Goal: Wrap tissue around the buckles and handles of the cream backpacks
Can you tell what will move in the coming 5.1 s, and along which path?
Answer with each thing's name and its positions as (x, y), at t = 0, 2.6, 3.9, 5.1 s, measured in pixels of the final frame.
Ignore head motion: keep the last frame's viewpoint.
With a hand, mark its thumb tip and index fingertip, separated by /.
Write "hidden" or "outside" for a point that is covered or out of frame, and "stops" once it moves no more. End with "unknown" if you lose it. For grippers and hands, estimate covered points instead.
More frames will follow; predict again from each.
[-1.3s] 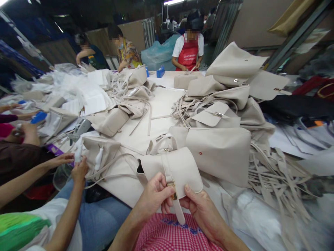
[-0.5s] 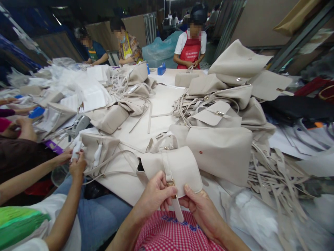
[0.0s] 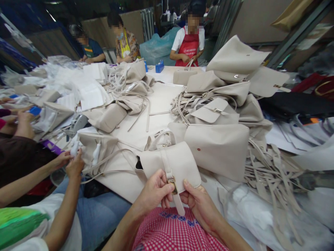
cream backpack with gold buckle: (169, 167) (171, 174) (170, 185) (165, 183)
left hand: (176, 185)/(167, 183) (177, 202)/(178, 209) (155, 201)/(161, 204) (168, 197)/(159, 201)
right hand: (183, 179)/(171, 179) (184, 180)/(171, 177) (179, 196)/(176, 174) (170, 204)/(167, 188)

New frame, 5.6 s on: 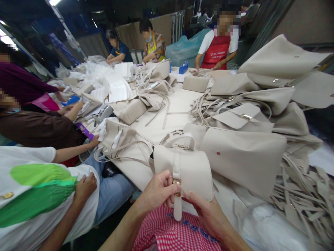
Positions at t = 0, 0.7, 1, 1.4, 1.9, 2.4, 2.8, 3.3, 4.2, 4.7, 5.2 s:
left hand: (181, 187)/(173, 188) (181, 189)/(174, 188) (178, 191)/(174, 188) (183, 189)/(175, 188) (177, 190)/(173, 190) (178, 190)/(176, 192) (179, 188)/(176, 194) (175, 182)/(178, 190) (173, 186)/(177, 190) (170, 183)/(173, 185) (166, 181)/(169, 183)
right hand: (185, 189)/(180, 183) (185, 189)/(180, 180) (185, 189)/(181, 181) (185, 190)/(180, 181) (185, 190)/(182, 178) (186, 191)/(182, 177) (185, 193)/(182, 182) (183, 189)/(184, 181) (182, 190)/(182, 183) (180, 187)/(179, 185) (179, 187)/(177, 187)

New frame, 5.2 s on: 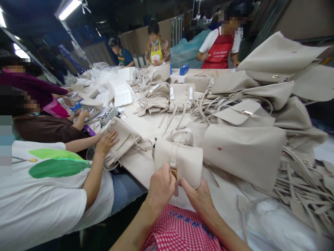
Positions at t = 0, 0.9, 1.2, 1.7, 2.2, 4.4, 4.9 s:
left hand: (168, 173)/(171, 175) (174, 174)/(172, 180) (170, 172)/(172, 177) (166, 176)/(168, 181) (174, 168)/(173, 177) unknown
right hand: (180, 177)/(178, 178) (180, 178)/(179, 175) (180, 180)/(179, 177) (183, 177)/(182, 175) (182, 180)/(180, 176) (223, 195)/(224, 198) (299, 203)/(295, 204)

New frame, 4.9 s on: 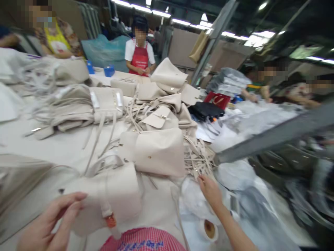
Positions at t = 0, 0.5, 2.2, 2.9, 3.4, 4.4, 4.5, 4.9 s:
cream backpack with gold buckle: hidden (118, 198) outside (72, 234) (97, 220) stops
small cream strap tag: hidden hidden hidden (108, 197) (101, 204) (114, 198) (113, 197) (118, 196)
right hand: (202, 181)/(201, 182) (200, 174)/(196, 170) unknown

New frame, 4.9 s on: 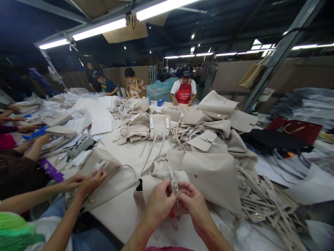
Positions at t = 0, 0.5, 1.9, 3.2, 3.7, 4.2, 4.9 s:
small cream strap tag: (175, 188) (174, 185) (173, 192) (172, 212) (174, 209) (177, 208) (177, 205)
left hand: (175, 195)/(171, 194) (171, 193)/(172, 193) (170, 187)/(174, 190) (174, 184)/(174, 188) (177, 191)/(176, 195) (177, 190)/(177, 193) (179, 189)/(176, 189)
right hand: (175, 194)/(177, 187) (175, 192)/(175, 186) (173, 197)/(177, 196) (167, 208)/(168, 218) (174, 196)/(166, 208) (174, 201)/(170, 205) (175, 200)/(170, 203)

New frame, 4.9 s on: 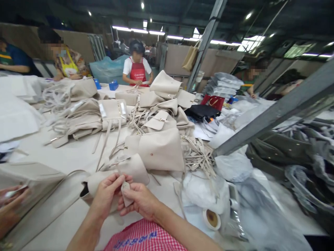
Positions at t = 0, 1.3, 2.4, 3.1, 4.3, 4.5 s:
small cream strap tag: (127, 193) (119, 176) (117, 177) (113, 197) stops
white tissue sheet: hidden hidden (191, 201) (124, 193) (112, 193) (113, 192)
left hand: (127, 178)/(126, 178) (123, 169)/(122, 166) (120, 167)/(118, 166) (115, 180)/(110, 189) (110, 189)/(108, 188) (110, 188)/(110, 183)

